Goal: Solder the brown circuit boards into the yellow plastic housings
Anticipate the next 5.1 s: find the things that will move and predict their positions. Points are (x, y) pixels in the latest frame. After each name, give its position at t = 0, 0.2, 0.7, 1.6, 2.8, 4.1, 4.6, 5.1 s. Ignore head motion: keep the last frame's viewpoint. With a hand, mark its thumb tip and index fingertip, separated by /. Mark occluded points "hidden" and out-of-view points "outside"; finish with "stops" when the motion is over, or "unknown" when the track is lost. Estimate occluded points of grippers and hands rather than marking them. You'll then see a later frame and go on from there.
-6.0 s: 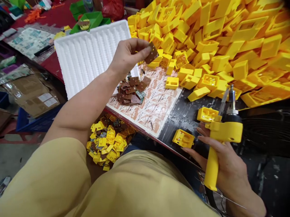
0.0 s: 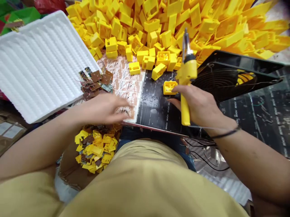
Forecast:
yellow soldering gun: (187, 72) (172, 70) (180, 90) (188, 96) (188, 94) (171, 96) (181, 111) (192, 129)
yellow plastic housing: (170, 88) (166, 89) (168, 106) (163, 113) (168, 111) stops
yellow plastic housing: (159, 71) (160, 71) (144, 106) (152, 111) stops
brown circuit board: hidden hidden hidden hidden (154, 111) (137, 122) hidden hidden
left hand: (126, 115)/(134, 99) (150, 86)/(159, 76) (144, 110)/(155, 95) unknown
right hand: (170, 101)/(170, 93) (164, 93)/(163, 87) (166, 117)/(169, 107) (164, 118)/(168, 100) (159, 115)/(161, 111) (155, 118)/(155, 113) unknown

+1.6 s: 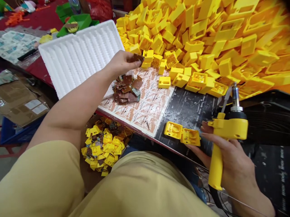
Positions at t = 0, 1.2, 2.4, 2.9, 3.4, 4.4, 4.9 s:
yellow soldering gun: (229, 128) (236, 130) (210, 123) (220, 145) (232, 170) (219, 164) (216, 160)
brown circuit board: hidden (190, 136) (161, 139) hidden hidden hidden hidden
right hand: (188, 141)/(202, 127) (188, 139)/(197, 139) (182, 140)/(187, 137) unknown

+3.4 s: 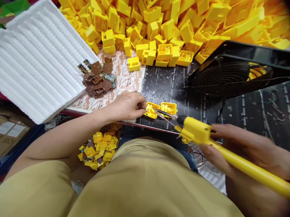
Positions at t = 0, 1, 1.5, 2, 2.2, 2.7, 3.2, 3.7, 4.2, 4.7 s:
yellow soldering gun: (196, 131) (187, 129) (185, 126) (182, 123) (178, 123) (199, 121) (215, 98) (184, 94) (175, 95) (189, 90)
yellow plastic housing: (169, 109) (169, 109) (169, 109) (169, 109) (169, 109) (169, 109) (169, 109) (165, 111) (156, 110) (157, 110)
yellow plastic housing: (152, 110) (152, 110) (152, 110) (152, 110) (152, 110) (152, 110) (152, 110) (100, 139) hidden hidden
brown circuit board: hidden hidden hidden hidden hidden hidden hidden hidden (91, 37) (161, 102)
left hand: (141, 110)/(143, 111) (141, 110)/(142, 111) (144, 105)/(143, 107) (143, 107)/(145, 108) (143, 107)/(145, 107) (144, 107)/(145, 107) (143, 104)/(146, 99) (108, 134)/(119, 122) (93, 35)/(92, 40) (161, 96)/(163, 93)
right hand: (194, 147)/(204, 132) (195, 143)/(197, 142) unknown

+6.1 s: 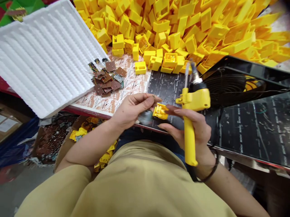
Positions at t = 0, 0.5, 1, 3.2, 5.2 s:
yellow soldering gun: (195, 100) (222, 112) (192, 127) hidden (232, 123)
left hand: (161, 102)/(160, 106) (153, 106)/(153, 107) (153, 105)/(153, 105) (151, 110)/(151, 112) (126, 118)/(135, 97)
right hand: (159, 124)/(172, 112) (205, 140)/(210, 115) (193, 138)/(198, 139) unknown

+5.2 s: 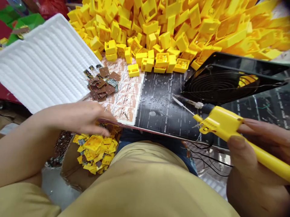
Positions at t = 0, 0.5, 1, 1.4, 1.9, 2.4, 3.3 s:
yellow soldering gun: (222, 123) (210, 112) (199, 102) (164, 83) (177, 90) (183, 97) (186, 90)
yellow plastic housing: (162, 60) (147, 87) (136, 109) (134, 108) (138, 112) (147, 112) (147, 112)
yellow plastic housing: hidden hidden (157, 101) (155, 104) (158, 113) (162, 117) (156, 116)
left hand: (117, 122)/(125, 101) (170, 76)/(177, 61) (141, 119)/(142, 98) (136, 116)/(135, 99) (140, 120)/(137, 97) (141, 113)/(144, 98) (109, 59)/(107, 59)

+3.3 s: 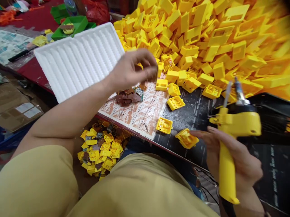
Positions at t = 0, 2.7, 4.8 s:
yellow soldering gun: (236, 124) (245, 169) hidden
yellow plastic housing: (187, 139) (193, 141) (193, 141)
left hand: (159, 74)/(155, 72) (158, 128)/(159, 130) (162, 123)/(161, 124)
right hand: (197, 139)/(207, 127) (249, 172)/(262, 154) unknown

